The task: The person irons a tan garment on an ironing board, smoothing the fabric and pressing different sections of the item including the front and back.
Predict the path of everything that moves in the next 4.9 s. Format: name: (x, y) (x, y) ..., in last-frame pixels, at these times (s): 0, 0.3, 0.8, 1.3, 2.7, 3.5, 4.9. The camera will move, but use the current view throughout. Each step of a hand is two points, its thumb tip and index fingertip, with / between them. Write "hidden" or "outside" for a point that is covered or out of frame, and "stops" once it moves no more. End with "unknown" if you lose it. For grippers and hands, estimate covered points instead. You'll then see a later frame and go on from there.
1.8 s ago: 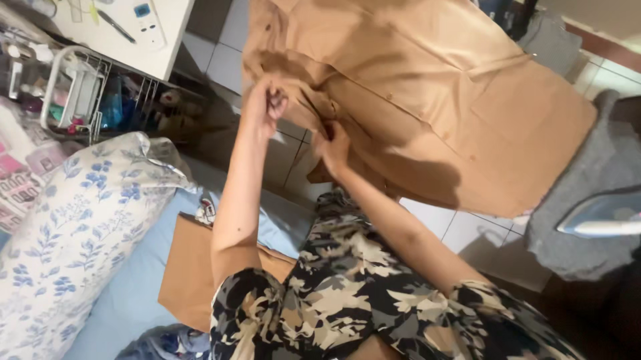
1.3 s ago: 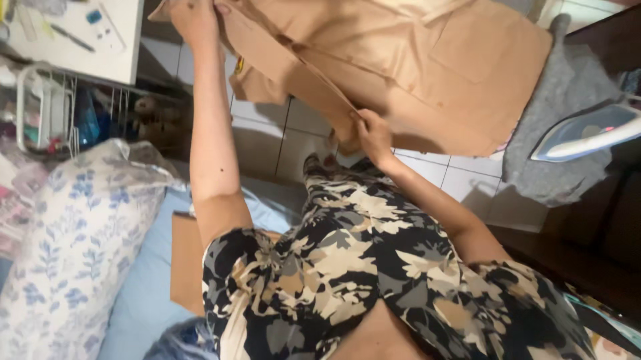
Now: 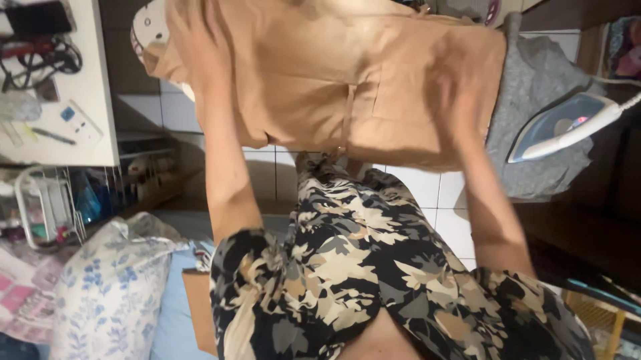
tan button-up shirt: (330, 85) (343, 74) (350, 73) (352, 71) (357, 71) (351, 76) (389, 84)
blue and white iron: (564, 127) (564, 127) (564, 127) (564, 127) (564, 127) (548, 152) (330, 68)
left hand: (232, 22)/(216, 7) (297, 138)/(292, 106) (283, 121)/(295, 89) outside outside (215, 45)/(200, 25) (249, 70)/(247, 70)
right hand: (449, 80)/(454, 60) (451, 160)/(469, 163) (466, 156)/(473, 159) (481, 57)/(491, 19) (535, 44)/(547, 27) (559, 165)/(549, 157) (318, 54)/(313, 30)

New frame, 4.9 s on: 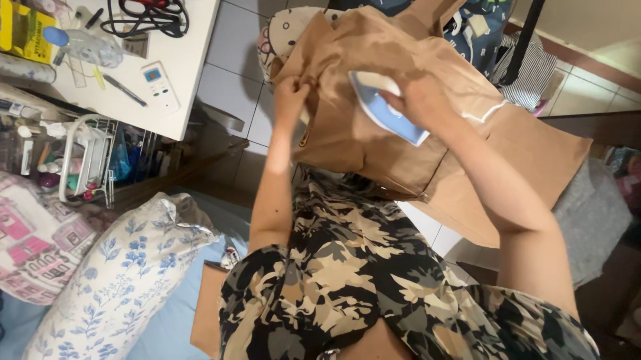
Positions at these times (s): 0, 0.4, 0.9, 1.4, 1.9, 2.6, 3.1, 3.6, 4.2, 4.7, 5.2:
tan button-up shirt: (436, 135) (439, 115) (424, 127) (424, 131) (420, 124) (428, 131) (435, 133) (435, 133) (431, 141) (438, 152) (426, 159)
blue and white iron: (389, 108) (365, 116) (343, 86) (346, 98) (346, 93) (333, 116) (339, 115) (333, 108) (338, 86) (362, 86) (357, 134)
left hand: (306, 86)/(304, 84) (280, 60)/(280, 49) (302, 108)/(284, 109) (301, 125)/(286, 115) (303, 126)/(285, 112) (292, 129)/(277, 121) (290, 75)/(283, 70) (266, 43)/(263, 48) (299, 109)/(290, 109) (292, 113)/(286, 118) (283, 107)/(284, 109)
right hand: (383, 93)/(385, 71) (358, 120)/(352, 98) (335, 86)/(332, 64) (340, 85)/(338, 59) (339, 84)/(344, 63) (320, 107)/(328, 87) (327, 113)/(329, 86) (322, 103)/(319, 73) (325, 67)/(334, 48) (352, 76)/(366, 53) (347, 124)/(361, 113)

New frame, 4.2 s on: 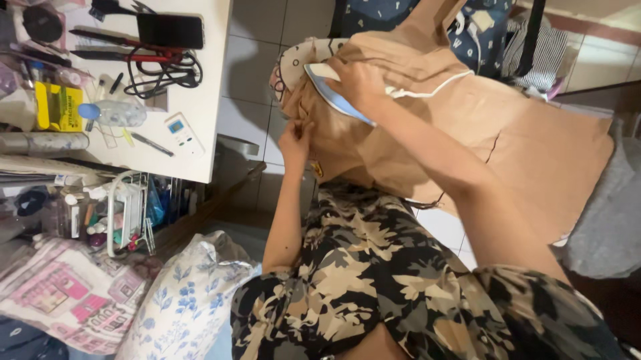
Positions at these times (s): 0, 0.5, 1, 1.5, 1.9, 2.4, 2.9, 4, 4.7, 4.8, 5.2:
tan button-up shirt: (446, 125) (455, 135) (445, 144) (439, 147) (438, 144) (445, 138) (452, 142) (456, 141) (447, 154) stops
blue and white iron: (343, 93) (365, 89) (368, 135) (361, 143) (371, 151) (393, 134) (411, 104) (416, 113) (437, 125) (441, 128) (403, 166)
left hand: (311, 125)/(302, 126) (305, 130)/(300, 136) (296, 126)/(297, 127) (290, 120)/(290, 119) (291, 117)/(288, 115) (331, 74)/(314, 57) (323, 66)/(320, 70) (317, 67)/(314, 72) (318, 63)/(315, 67) (319, 58)/(317, 59) (314, 56)/(311, 51)
right hand: (327, 80)/(331, 61) (354, 81)/(362, 58) (358, 128)/(369, 114) (348, 131)/(353, 111) (354, 152)/(356, 134) (381, 143)/(373, 121) (401, 102)/(398, 79) (413, 104)/(420, 85) unknown

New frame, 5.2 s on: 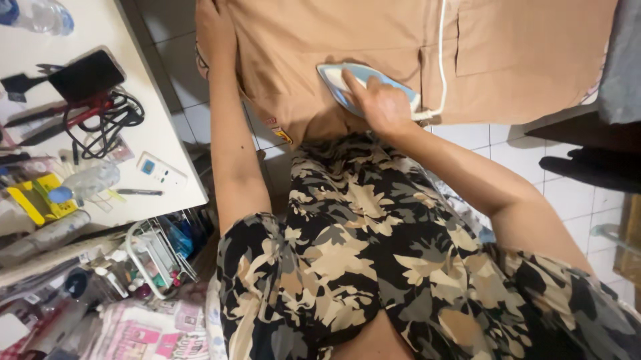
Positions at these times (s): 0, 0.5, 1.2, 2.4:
tan button-up shirt: (411, 55) (403, 32) (421, 3) (407, 13)
blue and white iron: (366, 92) (357, 67) (378, 48) (372, 4)
left hand: outside (333, 113)/(316, 104) (307, 84)/(300, 82) (307, 85)/(295, 72)
right hand: (345, 98)/(343, 74) (341, 65)/(338, 38) (370, 75)/(347, 62) (371, 11)/outside

